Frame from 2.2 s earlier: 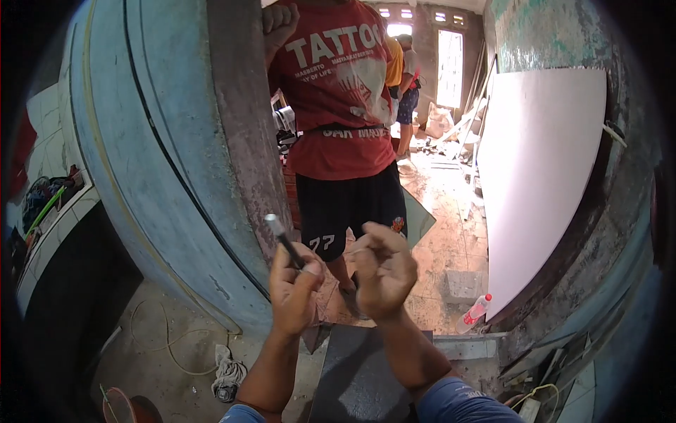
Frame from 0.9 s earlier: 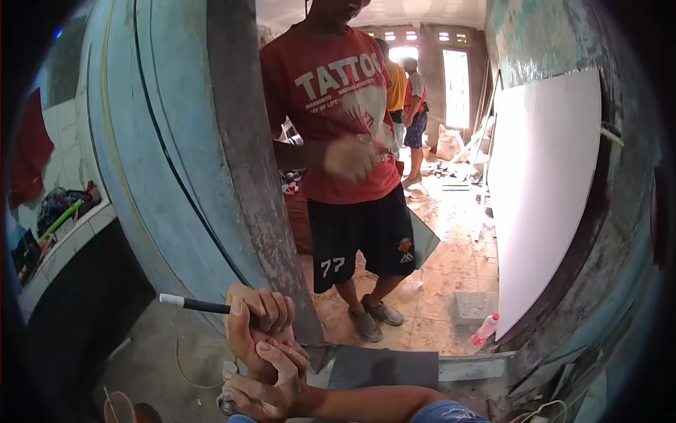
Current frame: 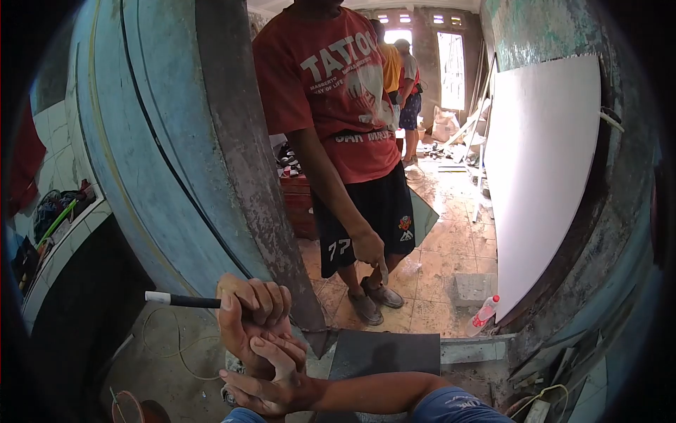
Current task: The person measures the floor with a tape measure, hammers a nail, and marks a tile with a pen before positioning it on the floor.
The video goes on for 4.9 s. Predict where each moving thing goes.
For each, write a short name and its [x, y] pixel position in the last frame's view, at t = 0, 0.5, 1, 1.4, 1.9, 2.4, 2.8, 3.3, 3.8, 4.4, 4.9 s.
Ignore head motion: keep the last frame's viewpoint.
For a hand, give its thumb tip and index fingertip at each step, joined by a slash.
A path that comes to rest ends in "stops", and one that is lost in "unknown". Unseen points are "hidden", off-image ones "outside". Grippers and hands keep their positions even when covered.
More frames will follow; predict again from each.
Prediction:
black marker pen with white cap: [193, 301] [195, 299] [250, 297] [302, 385] [316, 379] [323, 384] [324, 386] [323, 385] stops
left hand: [221, 294]/[249, 303] [221, 290]/[250, 303] [275, 301]/[287, 303] [314, 393]/[312, 394] [329, 391]/[325, 391] [334, 398]/[324, 395] [334, 400]/[326, 398] [333, 400]/[329, 397] [334, 399]/[328, 397] [333, 397]/[327, 395] [330, 395]/[326, 394]
right hand: [232, 387]/[227, 375] [233, 385]/[228, 373] [326, 359]/[326, 334] [430, 387]/[443, 384] [431, 389]/[428, 393] [434, 387]/[434, 389] [434, 387]/[435, 389] [435, 387]/[435, 389] [432, 387]/[434, 389] [431, 388]/[439, 384] [433, 378]/[441, 385]

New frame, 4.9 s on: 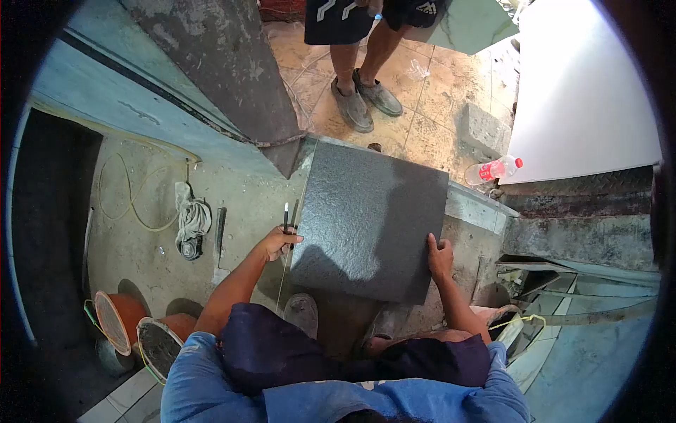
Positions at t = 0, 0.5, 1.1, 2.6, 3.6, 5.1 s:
black marker pen with white cap: [286, 220] [279, 217] stops
left hand: [302, 238]/[295, 235] [295, 236]/[287, 233] [294, 236]/[288, 231] [293, 224]/[281, 231] [295, 223]/[285, 229] [296, 222]/[287, 229]
right hand: [431, 236]/[436, 246] [426, 244]/[427, 257] stops

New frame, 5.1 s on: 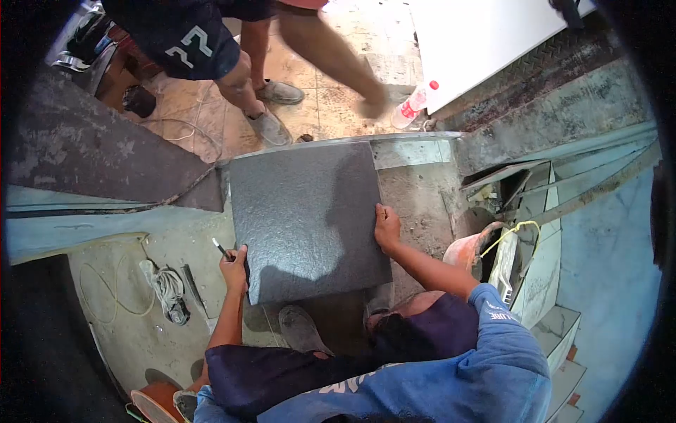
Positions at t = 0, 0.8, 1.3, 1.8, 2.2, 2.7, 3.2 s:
black marker pen with white cap: [223, 251] [229, 273] [227, 271] [131, 316] hidden hidden hidden
dark gray square floor tile: [311, 222] [312, 239] [309, 231] [357, 283] outside hidden hidden
left hand: [244, 247]/[240, 257] [249, 269]/[245, 279] [250, 269]/[247, 275] [186, 353]/[212, 331] unknown
right hand: [379, 204]/[380, 216] [383, 221]/[383, 228] [384, 209]/[388, 217] [452, 206]/[459, 226] [529, 422]/[526, 415] outside unknown

